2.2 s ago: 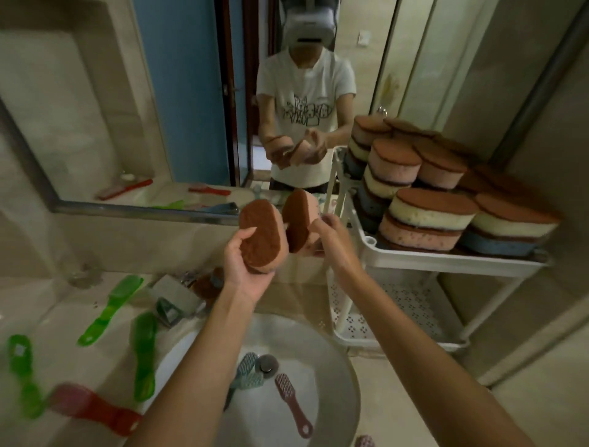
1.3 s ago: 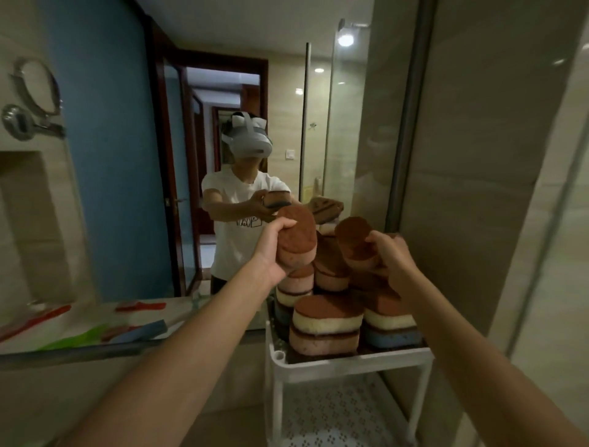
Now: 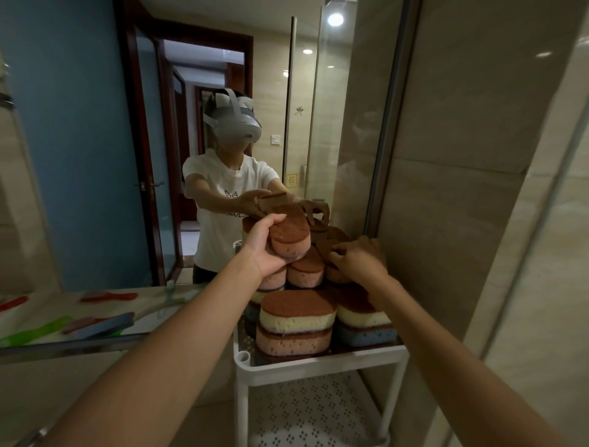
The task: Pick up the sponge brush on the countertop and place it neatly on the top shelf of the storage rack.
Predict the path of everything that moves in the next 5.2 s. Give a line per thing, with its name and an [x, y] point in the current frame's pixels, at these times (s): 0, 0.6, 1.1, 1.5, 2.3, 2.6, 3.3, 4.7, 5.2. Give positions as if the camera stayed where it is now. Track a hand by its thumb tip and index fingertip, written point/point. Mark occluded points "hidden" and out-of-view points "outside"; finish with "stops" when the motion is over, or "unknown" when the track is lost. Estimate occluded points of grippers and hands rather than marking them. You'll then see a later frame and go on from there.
pink oval sponge with brown top: [289, 232] [348, 220] [367, 249] [364, 254] [369, 256] stops
pink oval sponge with brown top: [332, 252] [341, 261] stops
blue oval sponge with brown top: hidden hidden hidden hidden hidden hidden [87, 430] [144, 427] [167, 390]
blue oval sponge with brown top: outside outside outside outside outside outside outside outside [121, 381]
left hand: [287, 216]/[295, 213] [348, 209]/[352, 213] [347, 261]/[335, 245] [345, 262]/[332, 246] [328, 228]/[327, 213] [198, 303]/[213, 297] [2, 409]/[12, 416] outside/[102, 440] [133, 402]/[122, 354]
right hand: [329, 250]/[331, 252] [351, 236]/[361, 217] [367, 251]/[368, 238] [360, 264]/[360, 249] [361, 261]/[354, 249] [243, 348]/[230, 339] outside/[110, 424] outside/[166, 420] [157, 396]/[190, 379]

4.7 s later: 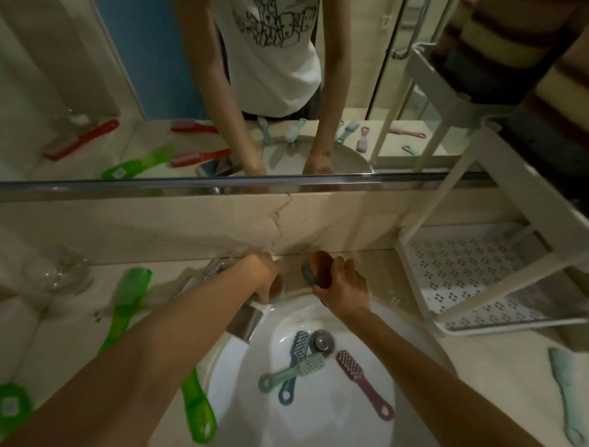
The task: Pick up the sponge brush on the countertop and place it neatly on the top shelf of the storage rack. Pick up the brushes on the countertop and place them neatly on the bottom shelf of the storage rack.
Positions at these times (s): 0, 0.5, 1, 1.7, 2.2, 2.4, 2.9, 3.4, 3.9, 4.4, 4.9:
blue oval sponge with brown top: [318, 269] [372, 240] [520, 154] outside outside outside outside outside outside outside outside
blue oval sponge with brown top: [274, 287] [332, 232] [584, 93] outside outside outside outside outside outside outside outside
left hand: [265, 297]/[267, 271] [343, 255]/[308, 200] outside outside outside outside outside outside outside outside outside
right hand: [312, 285]/[334, 264] [370, 252]/[400, 237] outside outside outside outside outside outside outside outside outside

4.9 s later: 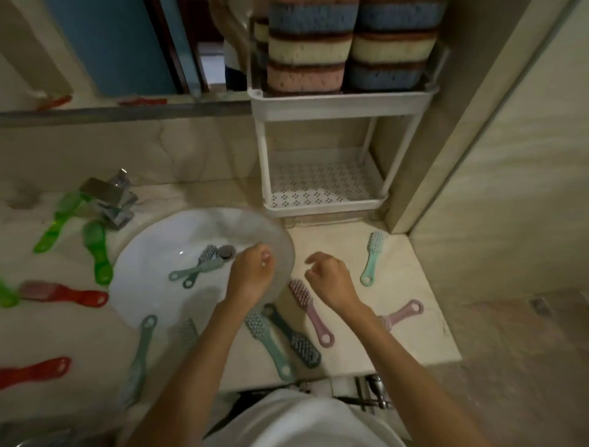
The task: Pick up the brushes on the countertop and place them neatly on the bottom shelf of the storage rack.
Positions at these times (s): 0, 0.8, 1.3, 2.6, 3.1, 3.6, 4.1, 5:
mint green brush: [269, 343] [257, 315] [264, 250] [278, 173] [276, 172] [276, 173] stops
dusty pink brush: [311, 312] [309, 306] [317, 261] [318, 189] [293, 181] [289, 181] [291, 182] [287, 178]
left hand: [267, 254]/[270, 256] [262, 326]/[248, 311] [266, 256]/[264, 244] [288, 193]/[282, 182] [291, 189]/[282, 178] [287, 185]/[285, 176] [290, 186]/[286, 186] [280, 326]/[298, 317]
right hand: [307, 271]/[306, 262] [304, 308]/[316, 310] [316, 268]/[316, 264] [316, 179]/[322, 186] [296, 178]/[297, 180] [286, 174]/[294, 171] [289, 175]/[291, 175] [335, 317]/[331, 301]

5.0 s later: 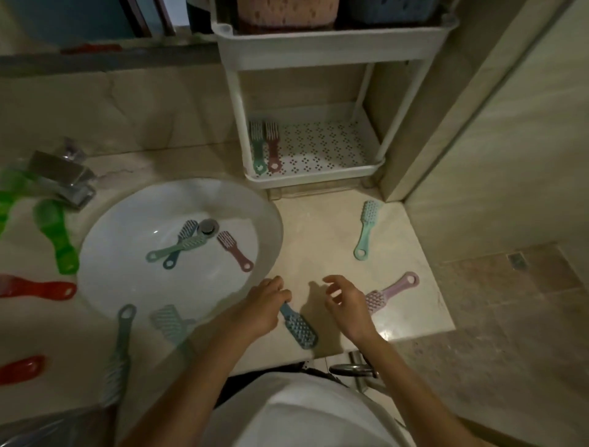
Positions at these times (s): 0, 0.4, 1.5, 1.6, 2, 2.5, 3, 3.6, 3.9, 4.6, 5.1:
dark teal blue brush: [294, 320] [293, 310] [291, 152] [291, 149] [292, 144] [294, 142] [289, 146] [287, 152] [286, 152] [286, 150] [286, 141]
dusty pink brush: [390, 291] [386, 298] [333, 176] [329, 161] [325, 142] [320, 146] [318, 149] [307, 147] [299, 145] stops
left hand: [270, 309]/[288, 297] [278, 292]/[286, 285] [285, 154]/[290, 152] [288, 149]/[293, 148] [292, 149]/[282, 145] [295, 142]/[289, 135] [289, 142]/[284, 144] [281, 136]/[281, 147] [277, 134]/[278, 144] [276, 134]/[278, 144] [312, 164]/[319, 167]
right hand: [328, 297]/[323, 280] [392, 298]/[384, 280] [327, 179]/[330, 182] [321, 160]/[325, 168] [319, 144]/[320, 153] [318, 145]/[317, 153] [317, 146]/[325, 146] [311, 137]/[309, 137] [305, 134]/[300, 137] [313, 125]/[309, 131] [364, 211]/[373, 202]

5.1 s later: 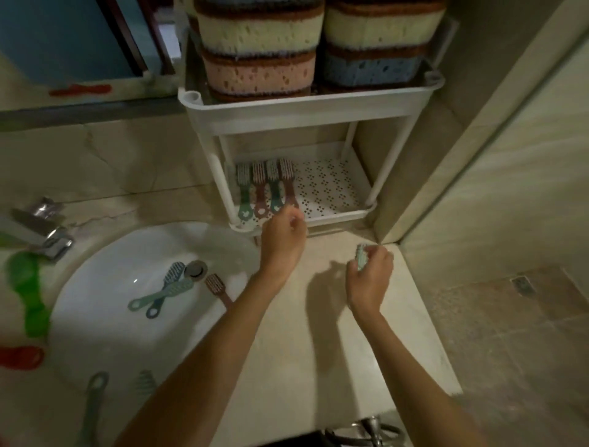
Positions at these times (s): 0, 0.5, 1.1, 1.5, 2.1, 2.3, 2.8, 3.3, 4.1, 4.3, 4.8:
mint green brush: [363, 267] [344, 279] [220, 312] [212, 319] [286, 252] [320, 212] [310, 182] [303, 181] stops
mint green brush: [147, 384] [147, 384] [147, 384] [159, 417] [239, 255] [272, 213] [267, 190] [271, 186] [305, 181] [325, 179] [317, 179]
left hand: [298, 217]/[306, 220] [271, 301]/[281, 305] [154, 358]/[117, 355] [169, 381]/[142, 380] [250, 249]/[241, 236] [273, 211]/[278, 202] [268, 195]/[271, 193] [271, 186]/[277, 188] [283, 175]/[285, 177] [288, 195]/[287, 181] [290, 206]/[287, 190]
right hand: [356, 261]/[365, 251] [348, 299]/[360, 290] [224, 336]/[232, 332] [218, 342]/[224, 324] [287, 274]/[292, 271] [317, 227]/[322, 233] [313, 184]/[319, 182] [306, 182]/[312, 179] [314, 193]/[310, 192] [333, 191]/[327, 190] [327, 187]/[325, 187]

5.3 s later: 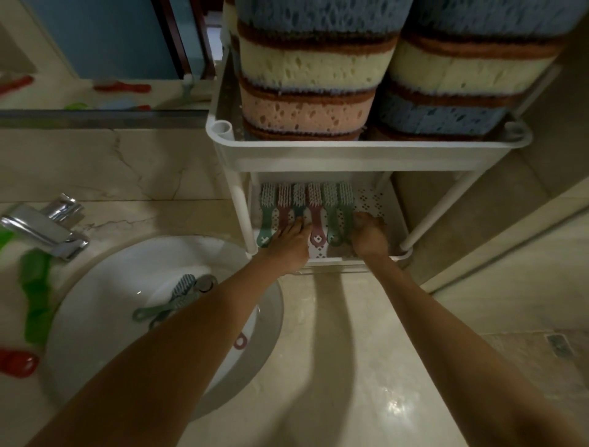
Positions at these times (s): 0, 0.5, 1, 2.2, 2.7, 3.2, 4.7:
gray-green brush: [82, 428] [82, 428] [82, 428] [194, 327] [227, 324] [230, 311] [365, 208]
mint green brush: [163, 308] [163, 308] [163, 308] [160, 307] [184, 309] [181, 298] [309, 231]
left hand: [302, 244]/[309, 213] [210, 332]/[221, 322] outside [119, 318]/[125, 316] [160, 315]/[160, 303] [137, 319]/[141, 313] [311, 235]/[310, 244]
right hand: [358, 224]/[356, 218] [268, 309]/[258, 294] outside/[96, 435] [156, 340]/[173, 330] [195, 326]/[212, 317] [190, 324]/[204, 325] [360, 206]/[371, 207]

